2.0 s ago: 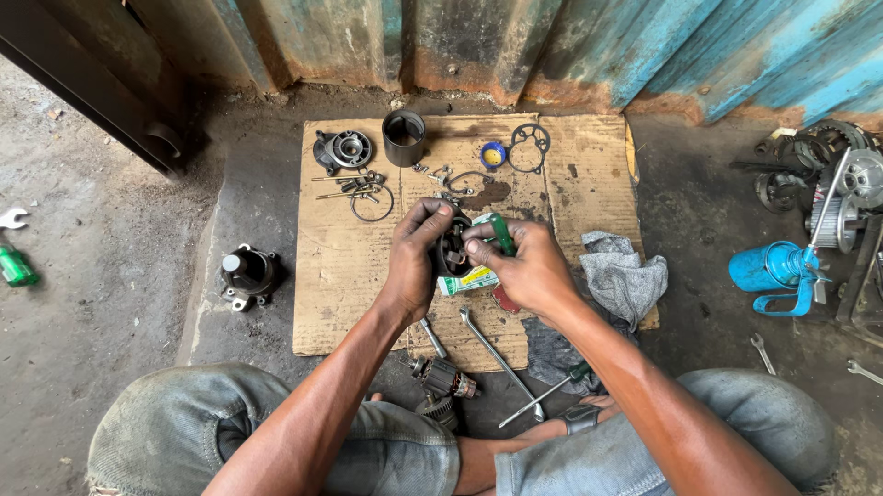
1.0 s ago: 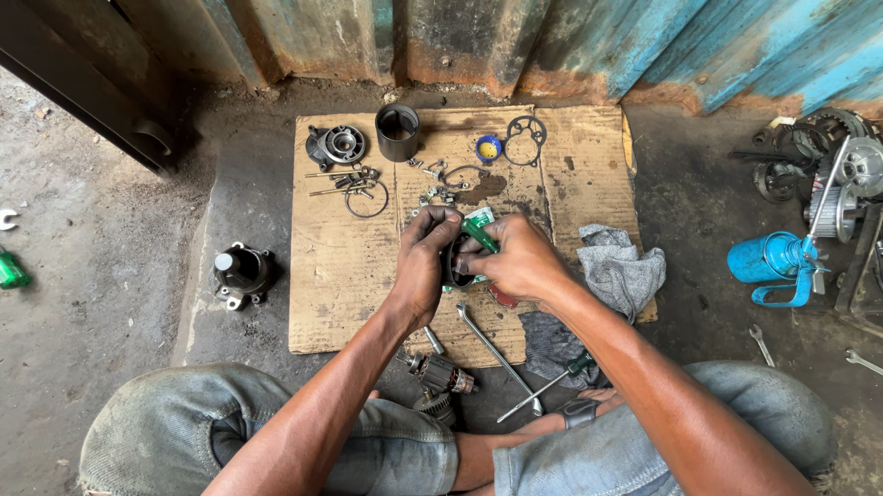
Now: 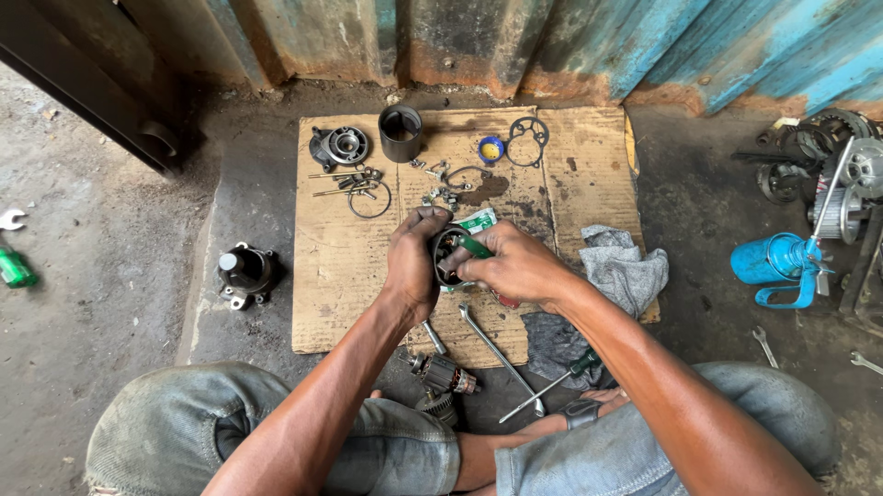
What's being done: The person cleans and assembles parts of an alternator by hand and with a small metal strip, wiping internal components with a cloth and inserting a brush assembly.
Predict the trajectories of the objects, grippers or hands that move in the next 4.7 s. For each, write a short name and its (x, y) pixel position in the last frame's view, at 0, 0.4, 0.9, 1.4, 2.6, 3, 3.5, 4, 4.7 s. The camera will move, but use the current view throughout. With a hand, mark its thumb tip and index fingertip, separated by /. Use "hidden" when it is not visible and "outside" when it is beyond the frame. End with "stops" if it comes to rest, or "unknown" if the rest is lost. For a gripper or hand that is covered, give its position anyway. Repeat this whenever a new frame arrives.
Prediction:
round black brush holder end cap: (450, 256) (446, 262) (438, 243) (443, 242) (431, 249) (438, 252) (445, 265) (447, 268) (434, 262)
small green-handled screwdriver: (470, 245) (466, 263) (461, 257) (460, 257) (471, 255) (475, 247) (472, 247) (472, 249) (457, 260)
left hand: (440, 220)/(447, 220) (436, 228)/(442, 224) (413, 218)/(440, 214) (413, 221)/(439, 218) (415, 217)/(419, 211) (421, 222)/(425, 217) (437, 238)/(436, 229) (439, 244)/(439, 235) (415, 226)/(420, 217)
right hand: (463, 272)/(453, 271) (466, 292)/(448, 279) (425, 293)/(443, 255) (442, 274)/(449, 252) (447, 273)/(449, 263) (444, 270)/(448, 257) (455, 280)/(458, 269) (460, 287)/(457, 276) (457, 274)/(439, 270)

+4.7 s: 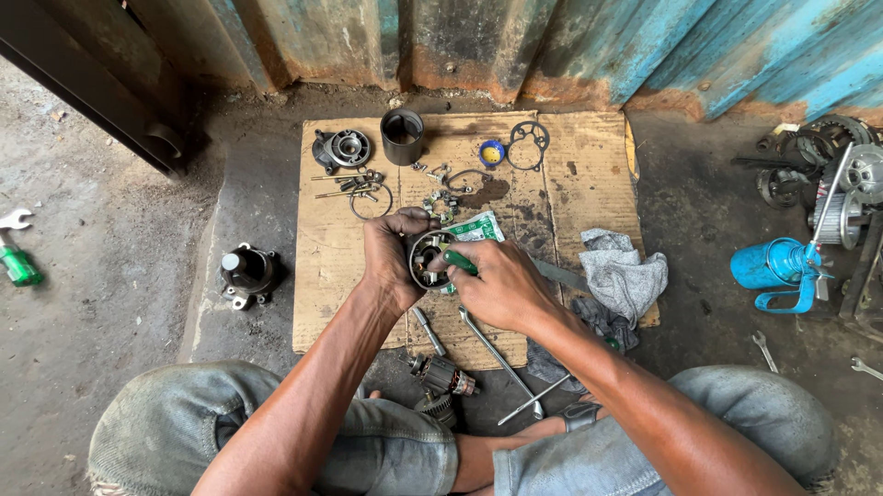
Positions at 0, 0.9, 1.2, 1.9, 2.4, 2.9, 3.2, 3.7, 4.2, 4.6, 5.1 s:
round black brush holder end cap: (433, 260) (431, 259) (427, 253) (517, 210) (591, 195) (605, 202) stops
small green-handled screwdriver: (457, 259) (455, 271) (481, 262) (558, 189) (620, 167) (585, 196) (539, 231) (481, 228) (466, 251) (475, 296) (475, 296)
cone-shaped metal housing: (250, 274) (250, 274) (250, 274) (250, 274) (250, 274) (250, 274) (250, 274) (250, 274) (260, 273) (386, 215) (427, 221)
left hand: (416, 226)/(420, 216) (410, 209)/(430, 219) (406, 206)/(425, 216) (414, 200)/(431, 213) (433, 208)/(429, 199) (439, 218)/(469, 221) (420, 214)/(429, 222) (340, 232)/(350, 184) (264, 262)/(254, 229) (367, 189)/(373, 189) (399, 197)/(426, 208)
right hand: (456, 272)/(438, 268) (432, 299)/(435, 273) (432, 302)/(433, 254) (509, 242)/(531, 195) (579, 223)/(608, 170) (460, 246)/(451, 214) (506, 239)/(501, 224) (461, 252)/(457, 229) (456, 261)/(454, 235) (531, 252)/(547, 228) (641, 263)/(652, 252)

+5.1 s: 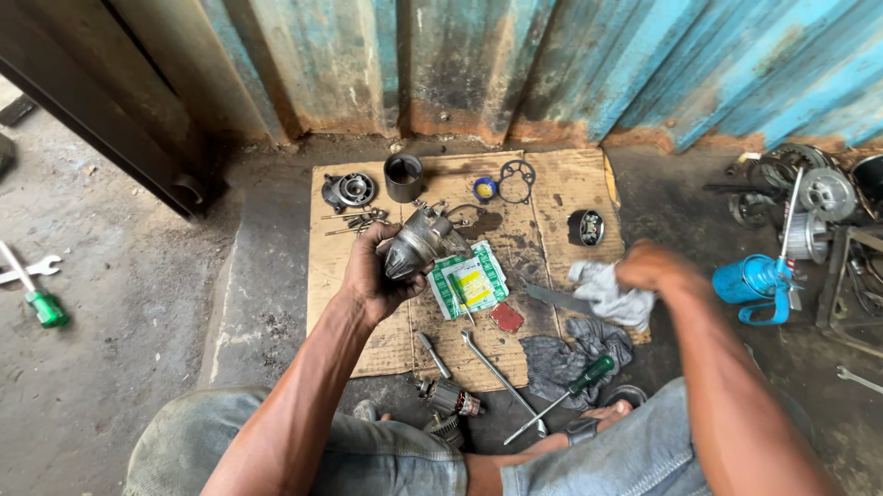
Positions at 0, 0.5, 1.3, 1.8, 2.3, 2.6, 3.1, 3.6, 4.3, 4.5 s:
cone-shaped metal housing: (421, 242) (398, 238) (387, 231) (384, 232) (387, 232) (387, 227) (401, 234) (432, 234) (415, 253) (420, 260)
light grey rag: (608, 291) (543, 270) (509, 380) (484, 366) (523, 313) (536, 301) (618, 308) (619, 335) stops
green and white parts packet: (468, 280) (468, 280) (468, 280) (468, 280) (464, 278) (481, 270) (560, 281) (560, 281) (537, 277) (533, 258)
left hand: (396, 225)/(421, 235) (374, 208)/(399, 218) (362, 206)/(391, 216) (360, 207)/(388, 218) (365, 206)/(390, 217) (362, 204)/(389, 213) (375, 201)/(413, 215) (394, 209)/(432, 216) (376, 207)/(424, 214) (376, 206)/(431, 216)
right hand: (623, 280)/(633, 270) (543, 262)/(545, 226) (461, 368)/(472, 356) (460, 351)/(453, 313) (490, 280)/(515, 282) (509, 275)/(531, 266) (602, 287)/(622, 267) (599, 307)/(616, 286) (558, 292)/(574, 281) (562, 271)/(582, 264)

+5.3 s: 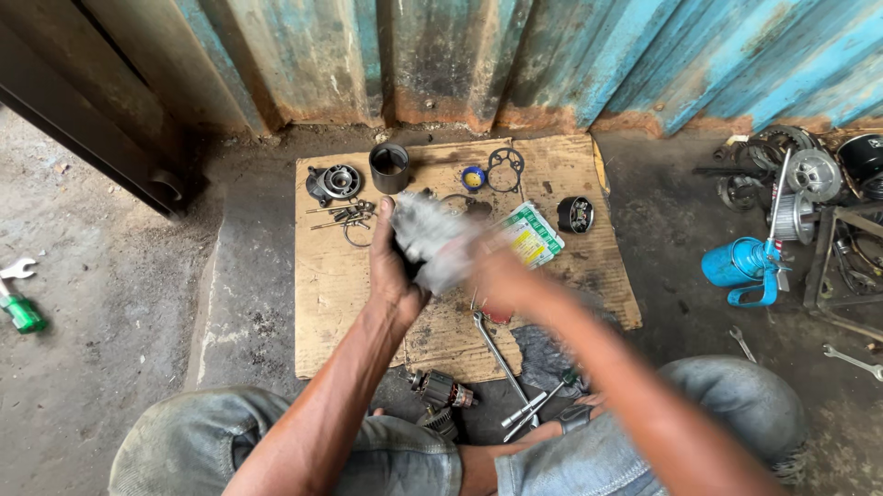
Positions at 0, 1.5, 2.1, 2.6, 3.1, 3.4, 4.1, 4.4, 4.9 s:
cone-shaped metal housing: (407, 255) (426, 248) (437, 245) (447, 264) (447, 256) (435, 237) (460, 275) (470, 290) (440, 248)
light grey rag: (436, 240) (436, 231) (517, 204) (484, 228) (444, 227) (522, 227) (466, 277) (472, 294) (472, 274)
left hand: (382, 204)/(415, 209) (409, 219)/(434, 217) (440, 246)/(427, 206) (482, 258)/(457, 234) (491, 303)/(433, 212) (467, 290)/(416, 182) (475, 321)/(484, 220) (457, 328)/(499, 231) (451, 251)/(442, 214)
right hand: (454, 264)/(456, 237) (451, 240)/(442, 235) (538, 184)/(515, 182) (493, 204)/(502, 197) (466, 248)/(453, 242) (536, 232)/(510, 214) (489, 321)/(500, 314) (474, 330)/(470, 317) (469, 276)/(459, 273)

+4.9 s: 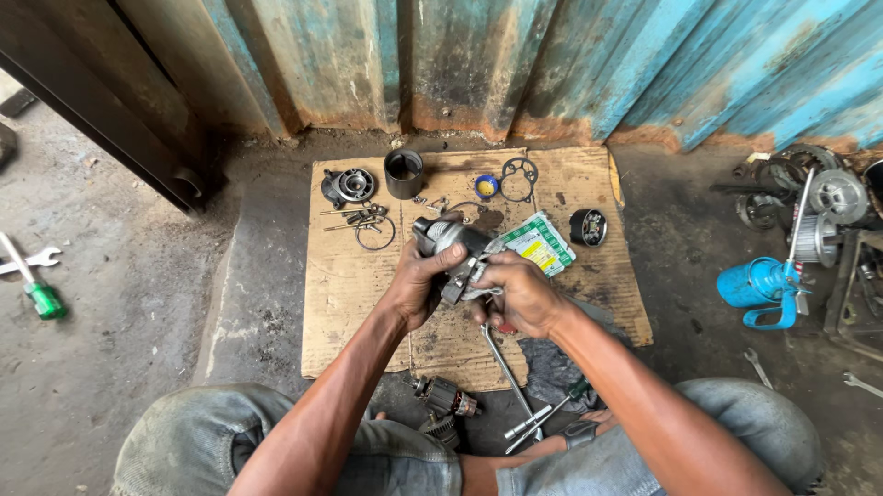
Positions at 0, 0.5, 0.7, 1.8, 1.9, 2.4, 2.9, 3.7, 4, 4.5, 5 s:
cone-shaped metal housing: (451, 252) (386, 230) (393, 235) (416, 269) (425, 270) (431, 258) (443, 259) (443, 248) (441, 248) (440, 256) (454, 255)
light grey rag: (481, 280) (584, 250) (606, 288) (622, 301) stops
dark grey rag: (560, 364) (560, 364) (560, 364) (416, 246) (427, 246) (463, 257) (473, 263) (484, 266) (480, 252) (479, 262) (486, 244)
left hand: (462, 256)/(454, 219) (358, 201)/(377, 198) (366, 201)/(383, 201) (409, 227)/(422, 224) (424, 247)/(433, 238) (428, 243)/(452, 216) (447, 228)/(463, 246) (449, 250)/(462, 248) (463, 241)/(473, 251) (452, 248)/(466, 252) (430, 228)/(456, 246)
right hand: (479, 282)/(468, 278) (616, 227)/(604, 216) (631, 278)/(632, 273) (444, 312)/(443, 251) (459, 325)/(449, 270) (452, 283)/(438, 289) (463, 289)/(458, 296) (464, 265)/(449, 266) (467, 280)/(457, 275) (464, 277)/(458, 272) (471, 279)/(469, 273)

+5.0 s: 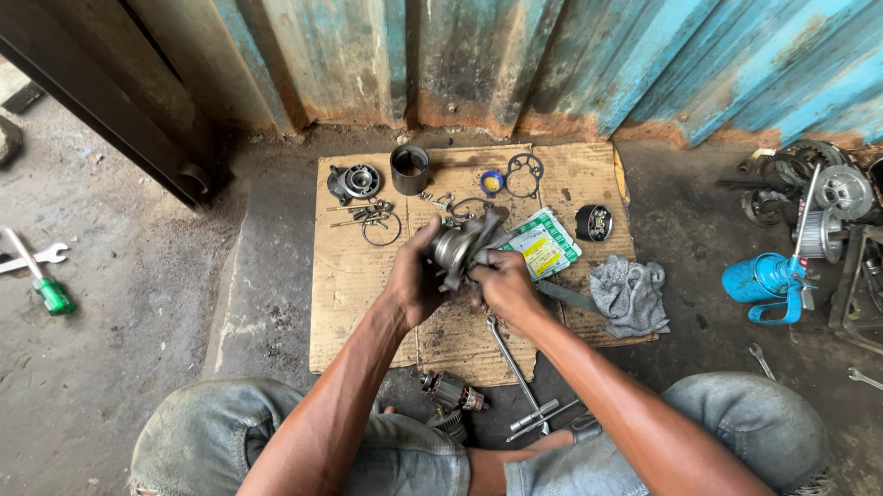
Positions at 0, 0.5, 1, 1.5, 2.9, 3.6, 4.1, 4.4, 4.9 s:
cone-shaped metal housing: (458, 249) (445, 254) (444, 257) (443, 248) (397, 238) (405, 245) (451, 255) (441, 256) (451, 242)
dark grey rag: (490, 238) (470, 243) (477, 253) (483, 245) (491, 258) (453, 234) (485, 251) (470, 258) (460, 284)
left hand: (434, 223)/(460, 240) (431, 221)/(463, 247) (456, 234)/(458, 262) (440, 224)/(454, 249) (365, 205)/(412, 211) (391, 215)/(423, 217) (451, 236)/(461, 259) (438, 237)/(470, 247) (444, 233)/(471, 250)
right hand: (475, 274)/(473, 267) (476, 279)/(466, 279) (486, 270)/(476, 276) (469, 272)/(462, 268) (496, 236)/(497, 243) (469, 243)/(455, 237) (453, 298)/(454, 292) (455, 294)/(447, 290) (463, 287)/(454, 264)

